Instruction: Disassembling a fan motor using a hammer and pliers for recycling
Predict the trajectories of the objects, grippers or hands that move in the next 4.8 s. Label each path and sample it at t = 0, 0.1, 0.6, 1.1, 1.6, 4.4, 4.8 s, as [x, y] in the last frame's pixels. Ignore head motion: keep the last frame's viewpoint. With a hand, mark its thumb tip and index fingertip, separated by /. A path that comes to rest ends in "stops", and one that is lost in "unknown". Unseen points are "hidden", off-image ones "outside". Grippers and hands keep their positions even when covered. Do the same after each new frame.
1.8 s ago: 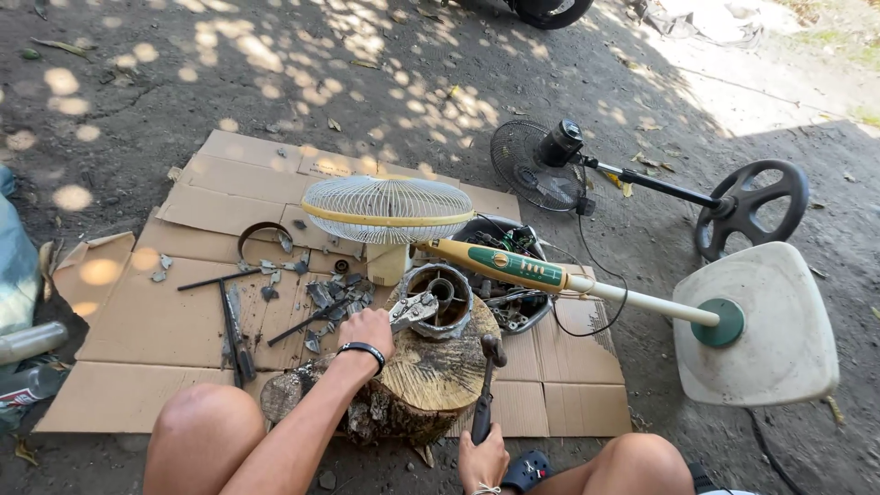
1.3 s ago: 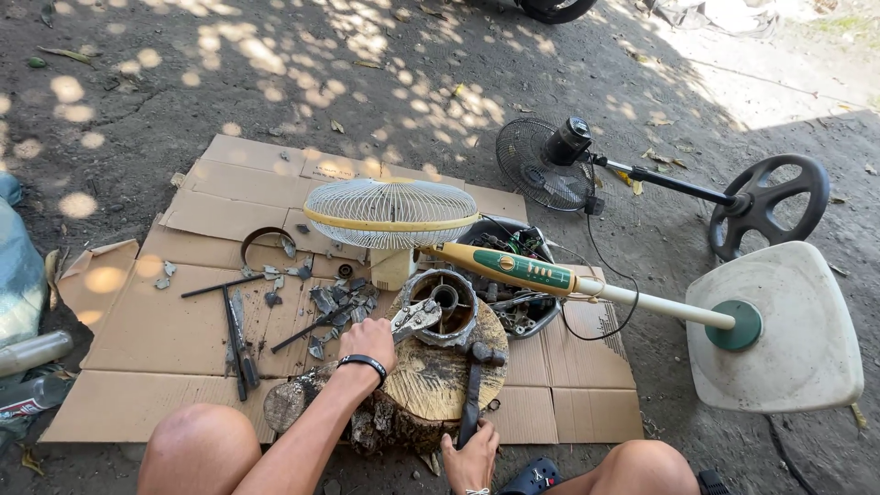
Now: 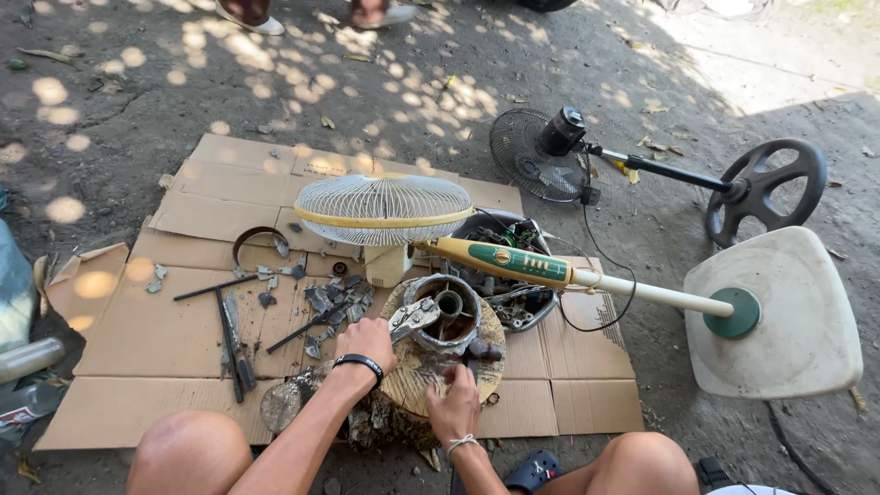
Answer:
locking pliers: [410, 319] [410, 318] [405, 309] [382, 293] [381, 288] [378, 308] [382, 315]
round metal motor housing: [444, 311] [444, 309] [449, 319] [447, 319] [449, 319] [434, 333] [434, 333]
left hand: [384, 353]/[374, 346] [382, 351]/[374, 344] [370, 339]/[373, 339] [371, 325]/[366, 333] [371, 323]/[367, 331] [358, 340]/[358, 335] [351, 341]/[353, 348]
right hand: [434, 387]/[442, 377] [435, 388]/[444, 381] [487, 364]/[494, 354] [472, 332]/[471, 292] [474, 320]/[467, 286] unknown

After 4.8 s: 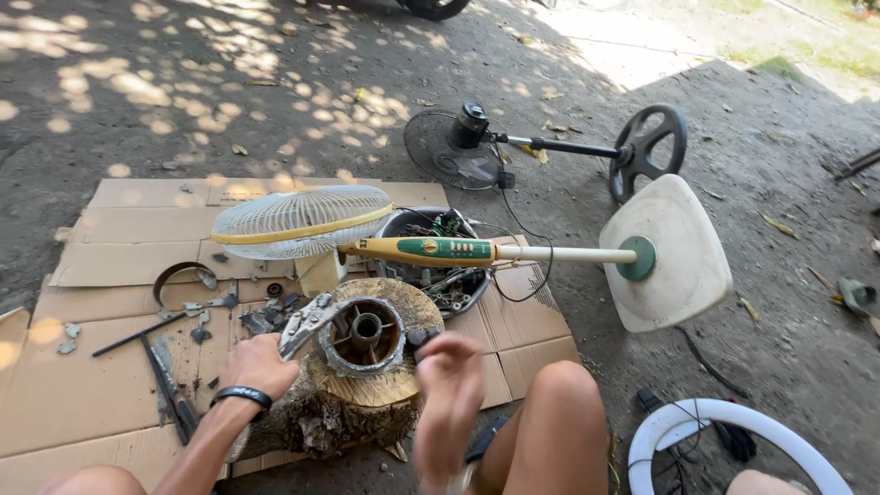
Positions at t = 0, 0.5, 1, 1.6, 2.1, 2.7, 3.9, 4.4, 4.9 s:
ball-peen hammer: [419, 360] [427, 379] [428, 380] [436, 384] [439, 394] [411, 351] [378, 357] [395, 349] [449, 302]
locking pliers: [307, 325] [301, 326] [301, 332] [315, 330] [308, 335] [326, 329] [322, 334] [328, 327] [333, 331]
left hand: [277, 357]/[281, 363] [285, 366]/[281, 370] [281, 373]/[278, 377] [291, 370]/[288, 371] [303, 364]/[293, 369] [313, 363]/[296, 357] stops
right hand: [454, 375]/[435, 351] [416, 417]/[435, 407] [419, 406]/[423, 416] [422, 402]/[438, 391] [430, 395]/[427, 405] [396, 378]/[405, 370] [366, 381]/[373, 377] [379, 384]/[389, 368] [406, 336]/[413, 332]

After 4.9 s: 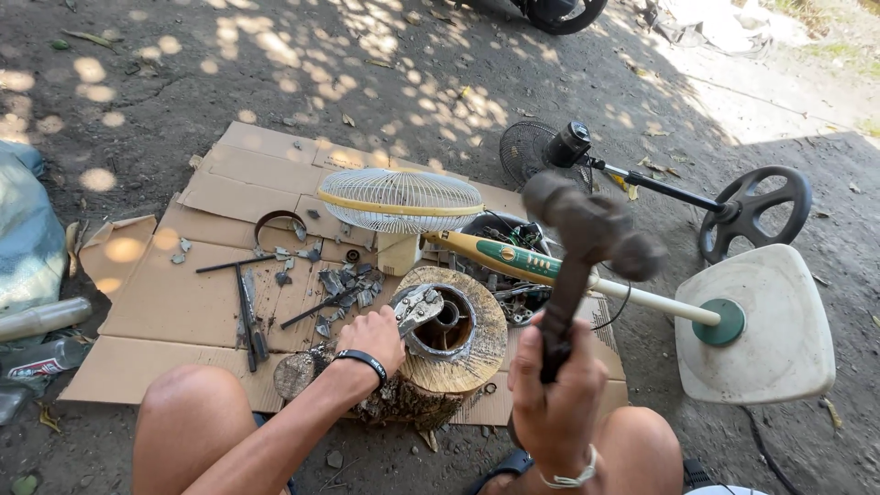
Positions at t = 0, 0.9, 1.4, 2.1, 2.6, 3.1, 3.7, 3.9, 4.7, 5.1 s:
ball-peen hammer: [561, 309] [512, 332] [471, 334] [510, 335] [488, 319] [482, 357] [602, 317] [493, 317] [502, 351] [521, 323]
right hand: [521, 331]/[525, 328] [494, 355]/[495, 353] [465, 353]/[467, 354] [497, 359]/[497, 358] [476, 340]/[479, 344] [473, 378]/[477, 375] [560, 337]/[550, 307] [480, 343]/[480, 349] [488, 375]/[488, 382] [493, 341]/[491, 347]

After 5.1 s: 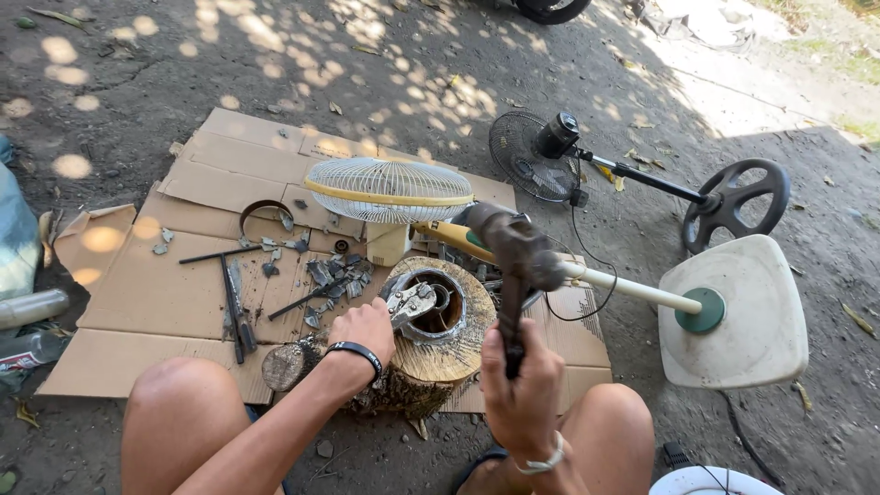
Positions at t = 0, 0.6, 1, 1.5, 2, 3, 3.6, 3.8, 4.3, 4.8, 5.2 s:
ball-peen hammer: [510, 316] [473, 366] [489, 402] [487, 399] [484, 399] [474, 395] [484, 377] [475, 356] [489, 316] [457, 354] [506, 339]
locking pliers: [408, 304] [395, 298] [382, 286] [378, 290] [381, 293] [408, 312] stops
left hand: [377, 324]/[368, 323] [366, 320]/[355, 314] [367, 311]/[357, 314] [378, 317]/[368, 330] [391, 323]/[388, 327] [413, 352]/[405, 340] [406, 357]/[408, 336] [405, 357]/[408, 338] stops
right hand: [482, 334]/[480, 341] [464, 386]/[462, 399] [486, 396]/[478, 410] [478, 389]/[472, 399] [474, 394]/[470, 400] [465, 394]/[462, 402] [467, 392]/[470, 404] [458, 382]/[461, 388] [464, 337]/[465, 340] [446, 372]/[446, 377] [478, 364]/[473, 361]

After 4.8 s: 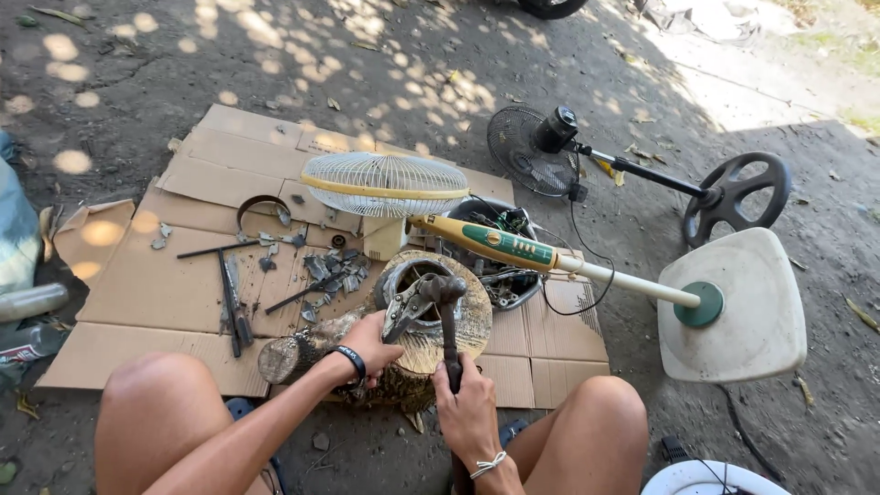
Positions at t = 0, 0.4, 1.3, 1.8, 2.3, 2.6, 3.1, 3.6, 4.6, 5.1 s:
ball-peen hammer: [451, 351] [497, 335] [455, 349] [529, 302] [439, 353] [466, 350] [491, 366] [484, 363] [472, 358] [471, 355]
locking pliers: [404, 311] [409, 309] [402, 306] [401, 309] [397, 325] [403, 308] [382, 283] [398, 305] [393, 293] [390, 287]
left hand: [398, 353]/[397, 338] [395, 351]/[398, 338] [392, 349]/[392, 337] [390, 354]/[390, 342] [393, 361]/[393, 344] [394, 346]/[394, 338] [374, 320]/[374, 299] [383, 343]/[385, 335] [380, 331]/[382, 322] [386, 324]/[387, 315]
right hand: [440, 369]/[440, 374] [469, 358]/[465, 357] [445, 368]/[446, 373] [493, 320]/[491, 325] [437, 373]/[442, 380] [454, 369]/[457, 378] [480, 359]/[477, 368] [472, 358]/[469, 366] [460, 357]/[459, 365] [459, 357]/[457, 364]

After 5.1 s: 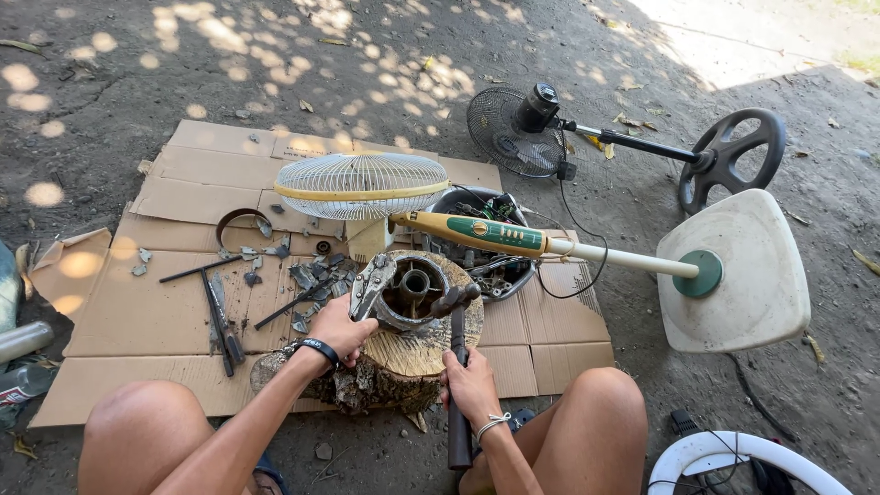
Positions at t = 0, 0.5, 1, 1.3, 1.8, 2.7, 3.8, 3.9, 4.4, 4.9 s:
ball-peen hammer: [458, 351] [457, 352] [462, 314] [444, 287] [440, 336] [453, 344] [448, 342] [448, 340] [448, 298] [434, 314]
locking pliers: [369, 289] [378, 288] [384, 290] [383, 292] [385, 307] [373, 281] [379, 286] [378, 285] [385, 287] [387, 286]
right hand: [445, 354]/[445, 361] [445, 356]/[449, 358] [445, 331]/[448, 337] [428, 300]/[430, 308] [438, 347]/[440, 357] [443, 347]/[446, 360] [440, 346]/[441, 361] [440, 346]/[447, 352] [433, 312]/[433, 320] [428, 327]/[434, 343]

